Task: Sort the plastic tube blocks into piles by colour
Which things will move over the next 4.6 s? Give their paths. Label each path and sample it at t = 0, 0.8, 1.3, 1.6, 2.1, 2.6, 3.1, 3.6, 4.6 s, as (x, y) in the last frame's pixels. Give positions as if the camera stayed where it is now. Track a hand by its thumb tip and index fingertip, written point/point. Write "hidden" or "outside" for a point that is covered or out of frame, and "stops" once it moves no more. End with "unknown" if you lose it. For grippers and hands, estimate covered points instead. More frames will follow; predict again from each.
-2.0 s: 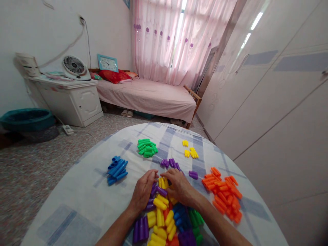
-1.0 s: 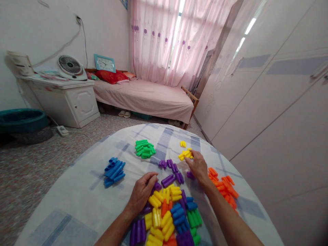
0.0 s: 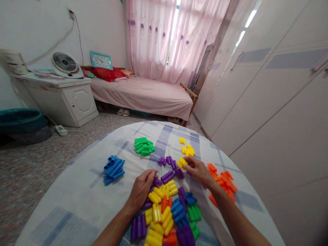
yellow tube block: (181, 163) (180, 150) stops
yellow tube block: (172, 188) (170, 189) (179, 168) (186, 149) (186, 148) (186, 148) hidden hidden hidden
bunch of purple tube blocks: (167, 162) (167, 162) (167, 162) (167, 162) (165, 162) (174, 163) (218, 223) outside outside
pile of orange tube blocks: (223, 182) (223, 182) (223, 182) (223, 182) (223, 182) (223, 182) (223, 182) (223, 182) (215, 176)
right hand: (183, 166)/(182, 162) (175, 194)/(171, 184) (184, 168)/(181, 162) (189, 149)/(189, 144) (161, 167)/(162, 156) (174, 165)/(170, 158) (209, 221)/(205, 206) (217, 242)/(212, 222) (211, 183)/(219, 172)

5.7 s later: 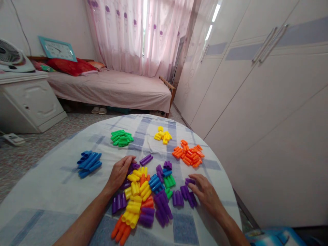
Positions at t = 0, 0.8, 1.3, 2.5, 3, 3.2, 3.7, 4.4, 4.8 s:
small purple tube block: (168, 165) (167, 166) (191, 172) hidden (195, 185) (195, 185) (195, 185) hidden hidden
purple two-tube block: (160, 172) (160, 172) (160, 172) (185, 167) (201, 181) (201, 182) (201, 182) (201, 182) hidden
long purple tube block: (162, 204) (162, 204) (162, 204) (162, 204) (162, 204) (162, 204) (165, 199) (203, 191) (204, 192)
right hand: (189, 185)/(187, 177) (175, 171)/(164, 163) (190, 175)/(186, 168) (186, 162)/(183, 164) (197, 179)/(195, 174) (175, 198)/(174, 184) (167, 206)/(164, 191) (202, 193)/(199, 184) (189, 195)/(196, 176)

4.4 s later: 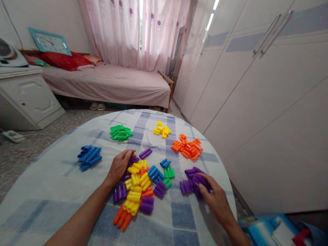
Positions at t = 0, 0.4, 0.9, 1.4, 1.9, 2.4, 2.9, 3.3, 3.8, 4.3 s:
long purple two-tube block: (146, 154) (146, 154) (146, 154) (146, 154) (146, 154) (144, 155) (175, 156) (197, 178) (197, 179) hidden
purple three-tube block: (160, 189) (160, 189) (160, 189) (160, 189) (160, 189) (160, 189) (160, 189) (160, 189) (159, 189) (182, 183)
right hand: (200, 183)/(197, 175) (187, 185)/(194, 168) (194, 157)/(199, 146) unknown

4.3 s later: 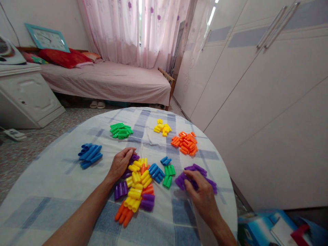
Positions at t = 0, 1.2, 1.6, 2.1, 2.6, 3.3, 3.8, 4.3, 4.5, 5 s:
purple three-tube block: (182, 180) (197, 179) (197, 179) hidden hidden hidden hidden hidden hidden hidden
blue tube block: (154, 170) (154, 170) (154, 169) (155, 172) (155, 172) (114, 164) (92, 160) (90, 165) (90, 165) hidden
blue tube block: (159, 176) (159, 176) (159, 176) (159, 176) (159, 176) (159, 176) (159, 176) (158, 175) (161, 173) (111, 162)
left hand: (133, 150)/(136, 150) (134, 150)/(137, 150) (134, 150)/(137, 150) (136, 152)/(138, 150) (146, 163)/(148, 158) (117, 169)/(119, 157) (91, 167)/(86, 153) (159, 184)/(159, 164) (161, 181)/(162, 163) (118, 164)/(111, 149)
right hand: (187, 180)/(184, 173) (156, 178)/(152, 165) (158, 175)/(155, 165) (167, 163)/(167, 155) (169, 159)/(165, 154) stops

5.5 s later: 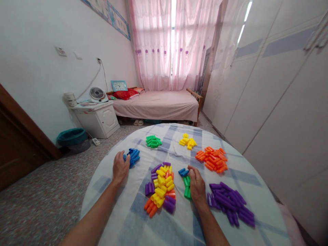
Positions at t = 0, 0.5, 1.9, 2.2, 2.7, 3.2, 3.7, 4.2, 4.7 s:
blue tube block: (128, 159) (123, 164) stops
small blue tube block: (183, 172) (184, 172) (123, 156) (124, 156) (124, 155) (124, 155) (124, 155) hidden hidden
short purple tube block: (167, 164) (167, 164) (167, 164) (167, 164) (167, 164) (167, 164) (165, 165) (196, 167) (232, 189)
left hand: (130, 155)/(128, 151) (184, 177)/(184, 172) (122, 156)/(121, 153) (131, 159)/(132, 152) (158, 172)/(160, 166) (157, 166)/(161, 164) (156, 164)/(158, 160) stops
right hand: (192, 170)/(188, 167) (194, 170)/(190, 167) (192, 170)/(189, 167) (192, 170)/(189, 167) (192, 170)/(189, 168) (184, 175)/(184, 170) (170, 163)/(168, 160) (197, 164)/(196, 166) (224, 185)/(225, 186)

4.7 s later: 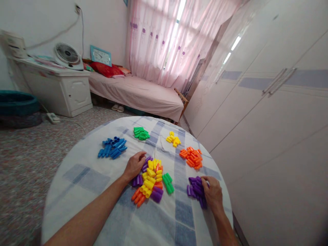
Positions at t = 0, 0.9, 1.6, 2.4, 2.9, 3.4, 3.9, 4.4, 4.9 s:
purple two-tube block: (147, 163) (145, 162) (201, 177) stops
small purple tube block: (144, 169) (144, 169) (144, 169) (144, 169) (144, 168) (190, 171) (194, 180) stops
left hand: (145, 157)/(147, 154) (139, 155)/(141, 147) (141, 156)/(143, 149) (141, 156)/(143, 149) (141, 156)/(144, 149) (142, 154)/(144, 149) (142, 152)/(143, 150) stops
right hand: (202, 178)/(200, 180) (141, 164)/(145, 159) (196, 177)/(200, 169) (153, 170)/(149, 163) (145, 170)/(144, 166) (188, 171)/(188, 168) (173, 169)/(172, 164) (174, 173)/(172, 170) (173, 174)/(171, 171)

